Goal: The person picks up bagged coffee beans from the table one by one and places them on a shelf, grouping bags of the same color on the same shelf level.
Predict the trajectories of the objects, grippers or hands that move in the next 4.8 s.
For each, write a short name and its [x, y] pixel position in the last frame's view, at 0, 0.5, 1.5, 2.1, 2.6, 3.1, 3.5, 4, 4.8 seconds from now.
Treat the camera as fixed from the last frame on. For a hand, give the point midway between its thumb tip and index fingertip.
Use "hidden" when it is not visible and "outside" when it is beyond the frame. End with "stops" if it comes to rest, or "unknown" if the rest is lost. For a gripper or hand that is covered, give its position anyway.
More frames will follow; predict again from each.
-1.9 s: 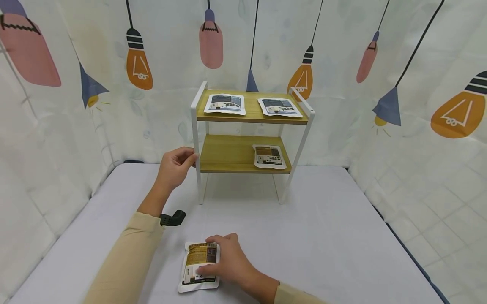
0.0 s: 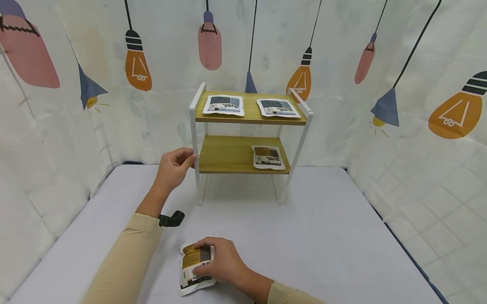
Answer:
brown and white coffee bag: [197, 266] [197, 264] [207, 241] [211, 224] [213, 214] [216, 204] [219, 195] [221, 186] [221, 180]
right hand: [182, 265] [183, 262] [196, 236] [202, 220] [205, 210] [209, 200] [212, 192] [214, 183] [214, 177]

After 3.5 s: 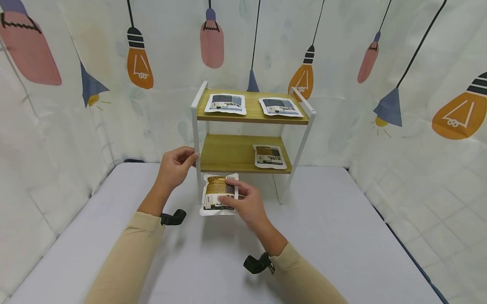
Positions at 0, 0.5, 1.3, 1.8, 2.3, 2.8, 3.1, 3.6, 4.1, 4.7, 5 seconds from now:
brown and white coffee bag: [220, 194] [222, 185] [222, 179] [223, 174] [224, 173] [225, 170] [225, 168] [225, 166] [224, 162] stops
right hand: [213, 191] [215, 182] [215, 176] [215, 174] [213, 177] [214, 174] [215, 172] [214, 173] [214, 171] stops

